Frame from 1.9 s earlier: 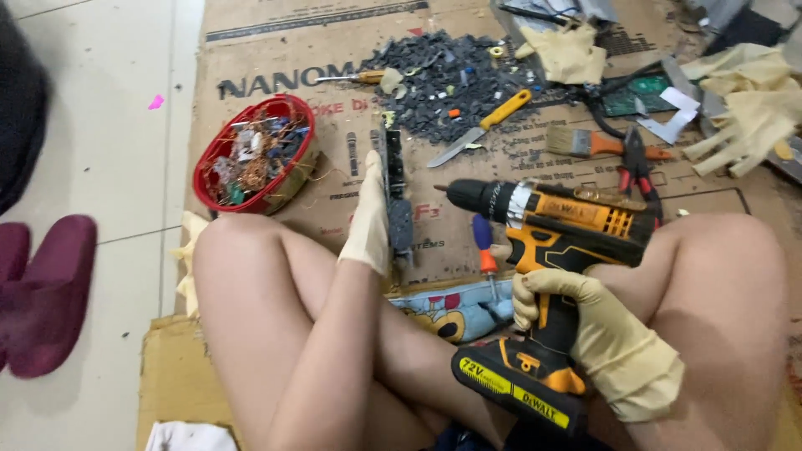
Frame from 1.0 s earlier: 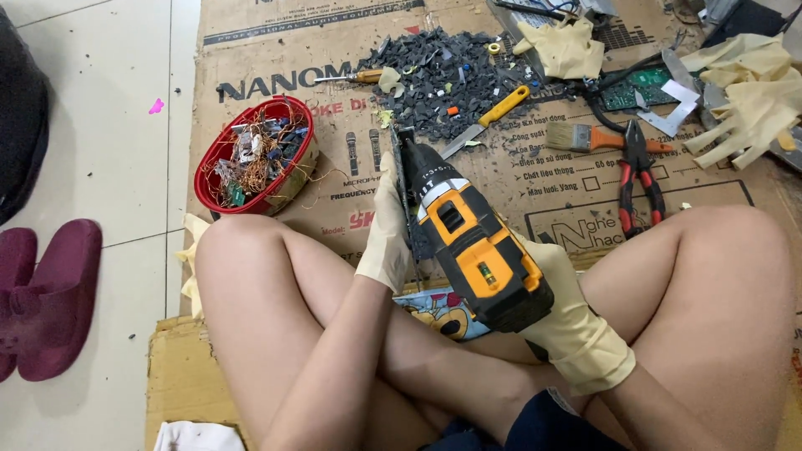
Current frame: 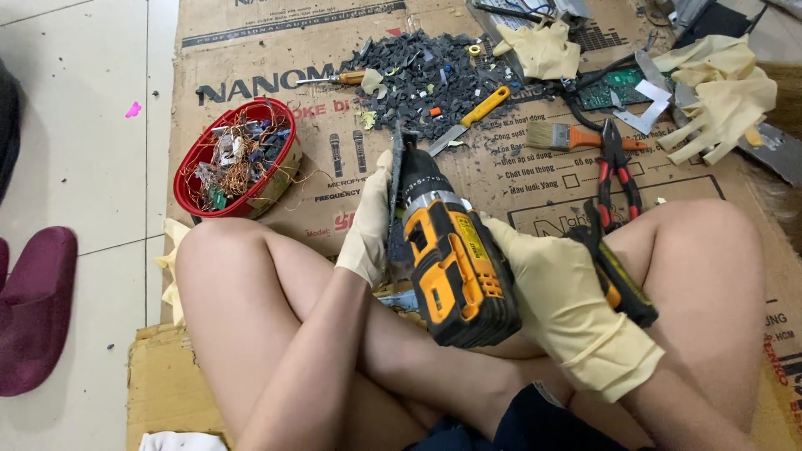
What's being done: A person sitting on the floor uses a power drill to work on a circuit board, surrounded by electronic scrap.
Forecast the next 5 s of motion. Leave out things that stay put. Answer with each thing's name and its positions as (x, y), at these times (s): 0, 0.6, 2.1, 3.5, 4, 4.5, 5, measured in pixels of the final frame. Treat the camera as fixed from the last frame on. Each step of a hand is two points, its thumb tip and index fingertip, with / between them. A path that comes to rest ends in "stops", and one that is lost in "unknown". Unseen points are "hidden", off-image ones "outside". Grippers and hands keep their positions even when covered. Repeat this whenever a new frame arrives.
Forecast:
yellow and black cordless drill: (461, 263) (455, 278) (462, 282) (469, 278) (471, 270) (469, 259) (469, 259)
left hand: (396, 158)/(414, 150) (379, 163)/(391, 142) (386, 164)/(403, 151) (397, 162)/(411, 150) (397, 154)/(410, 141) (399, 159)/(409, 137) (393, 162)/(404, 134)
right hand: (498, 275)/(498, 242) (474, 301)/(473, 251) (478, 295)/(478, 235) (474, 302)/(476, 237) (460, 293)/(468, 234) (459, 293)/(473, 223) (468, 268)/(470, 215)

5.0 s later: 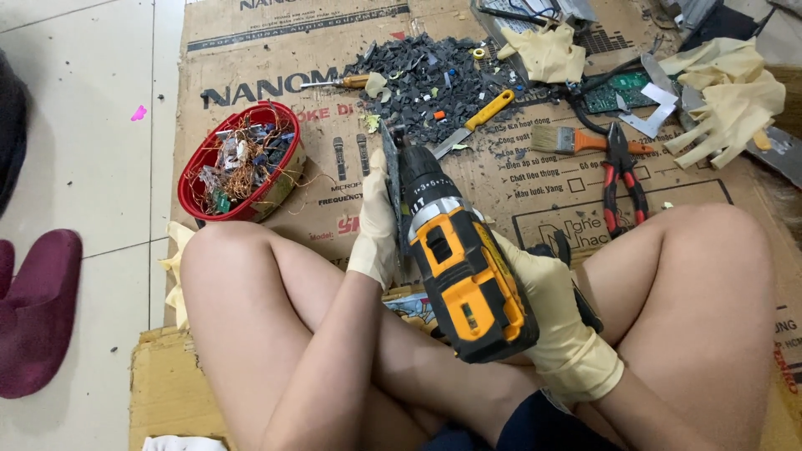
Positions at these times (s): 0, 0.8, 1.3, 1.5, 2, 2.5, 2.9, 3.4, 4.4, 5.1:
yellow and black cordless drill: (467, 267) (454, 248) (451, 247) (452, 248) (457, 249) (454, 248) (454, 248) (453, 246) (452, 251) (453, 254)
green circuit board with metal bracket: (395, 190) (374, 166) stops
left hand: (391, 166)/(402, 138) (355, 132)/(377, 111) (360, 119)/(380, 118) (362, 123)/(379, 119) (361, 123)/(376, 119) (360, 122)/(379, 121) stops
right hand: (467, 275)/(468, 222) (453, 237)/(455, 188) (456, 234)/(459, 185) (457, 232)/(460, 184) (464, 225)/(467, 180) (468, 221)/(472, 179) (471, 217)/(474, 176) (475, 212)/(478, 173) (479, 202)/(482, 168) (486, 198)/(488, 167)

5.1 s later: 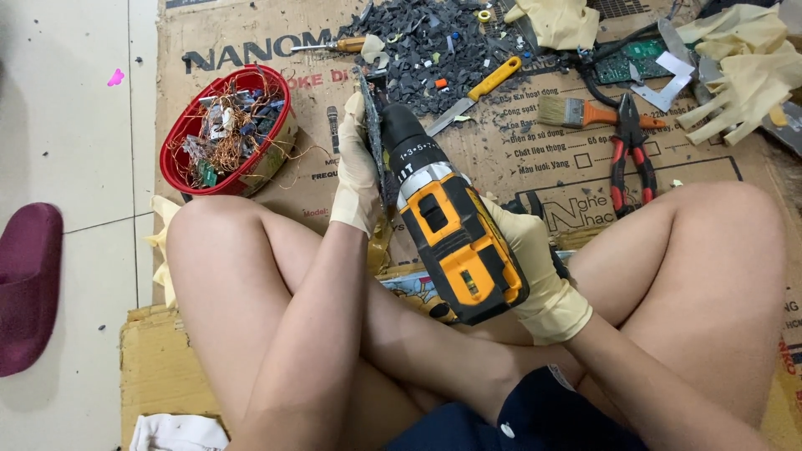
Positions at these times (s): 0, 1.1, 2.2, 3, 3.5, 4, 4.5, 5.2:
yellow and black cordless drill: (456, 233) (582, 117) (558, 130) (558, 130) (558, 134) (559, 136) (440, 255) (444, 256)
green circuit board with metal bracket: (375, 142) (287, 135) (315, 158) (310, 159) (327, 164) (333, 163) (339, 156) (354, 152)
left hand: (357, 94)/(379, 95) (225, 116)/(276, 108) (258, 129)/(305, 137) (262, 136)/(292, 137) (278, 137)/(307, 132) (282, 134)/(319, 133) (298, 121)/(339, 123) (344, 113)/(367, 112)
right hand: (494, 175)/(497, 141) (580, 120)/(584, 103) (432, 167)/(439, 163) (289, 68)/(288, 62) (557, 152)/(560, 131) (545, 142)/(555, 119) (441, 260)/(437, 200) (443, 289)/(460, 205)

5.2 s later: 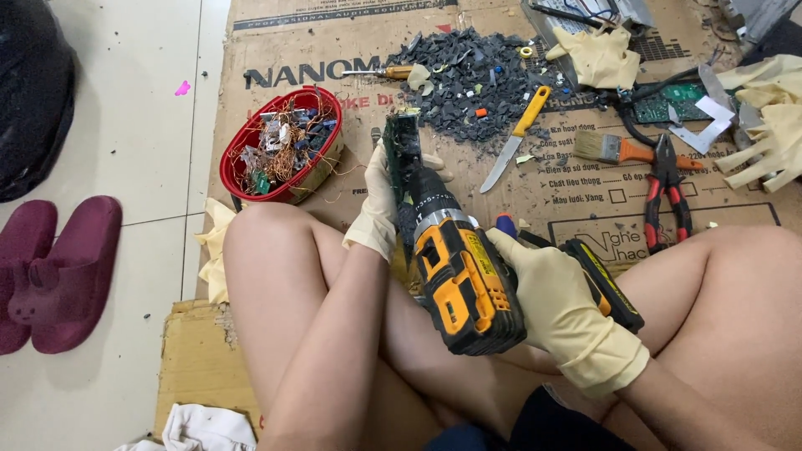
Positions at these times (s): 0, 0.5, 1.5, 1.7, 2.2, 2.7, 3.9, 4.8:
right hand: (478, 312)/(498, 230) (479, 290)/(484, 234) (503, 272)/(487, 227) (506, 271)/(489, 224) (512, 276)/(485, 226) (506, 282)/(489, 228) (494, 282)/(489, 237) (502, 277)/(493, 230)

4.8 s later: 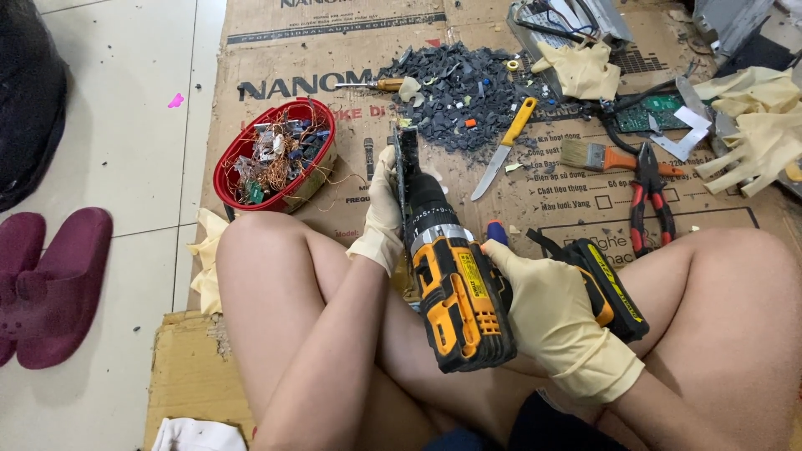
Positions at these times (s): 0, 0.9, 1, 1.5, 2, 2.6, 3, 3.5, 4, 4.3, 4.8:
yellow and black cordless drill: (476, 291) (481, 303) (483, 306) (536, 183) (527, 190) stops
green circuit board with metal bracket: (403, 179) (406, 181) (405, 181) (400, 189) (404, 189) (409, 194) (389, 192) (365, 188) (385, 196) (393, 199) (389, 209)
left hand: (388, 146)/(406, 146) (387, 149)/(416, 155) (386, 151)/(412, 153) (368, 151)/(395, 154) (375, 151)/(403, 154) (385, 150)/(404, 154) (360, 160)/(384, 159) (316, 165)/(368, 156) (334, 179)/(395, 159) (350, 198)/(399, 179) (348, 234)/(384, 212)
right hand: (492, 279)/(482, 233) (486, 308)/(488, 245) (497, 301)/(487, 245) (542, 189)/(550, 176) (456, 159)/(462, 150) (429, 167)/(431, 161) (412, 131)/(416, 131) (386, 135)/(396, 145) (430, 242)/(454, 207) (430, 263)/(458, 210) (432, 267)/(460, 205)

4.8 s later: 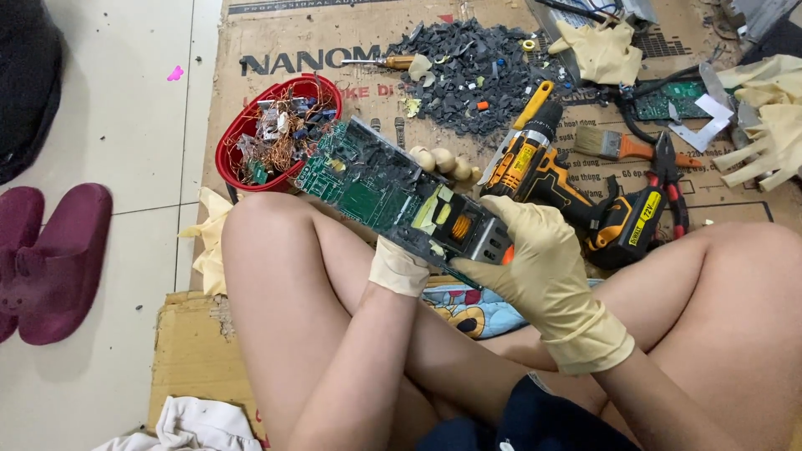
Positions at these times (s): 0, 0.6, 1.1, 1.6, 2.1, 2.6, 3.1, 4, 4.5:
green circuit board with metal bracket: (401, 200) (401, 201) (399, 198) (386, 205) (392, 204) (404, 213) (440, 192) (446, 191) (432, 204)
left hand: (357, 225)/(394, 202) (390, 216)/(423, 178) (402, 226)/(428, 177) (399, 176)/(415, 169) (395, 171)/(424, 163) (392, 159)/(440, 150) (387, 159)/(444, 155) (362, 144)/(427, 127) (340, 168)/(381, 145)
right hand: (447, 263)/(478, 200) (447, 262)/(482, 200) (446, 262)/(476, 199) (445, 261)/(470, 198) (442, 261)/(465, 207) (454, 268)/(471, 220) (480, 240)/(484, 232) (480, 247)/(500, 211) (466, 258)/(487, 201)

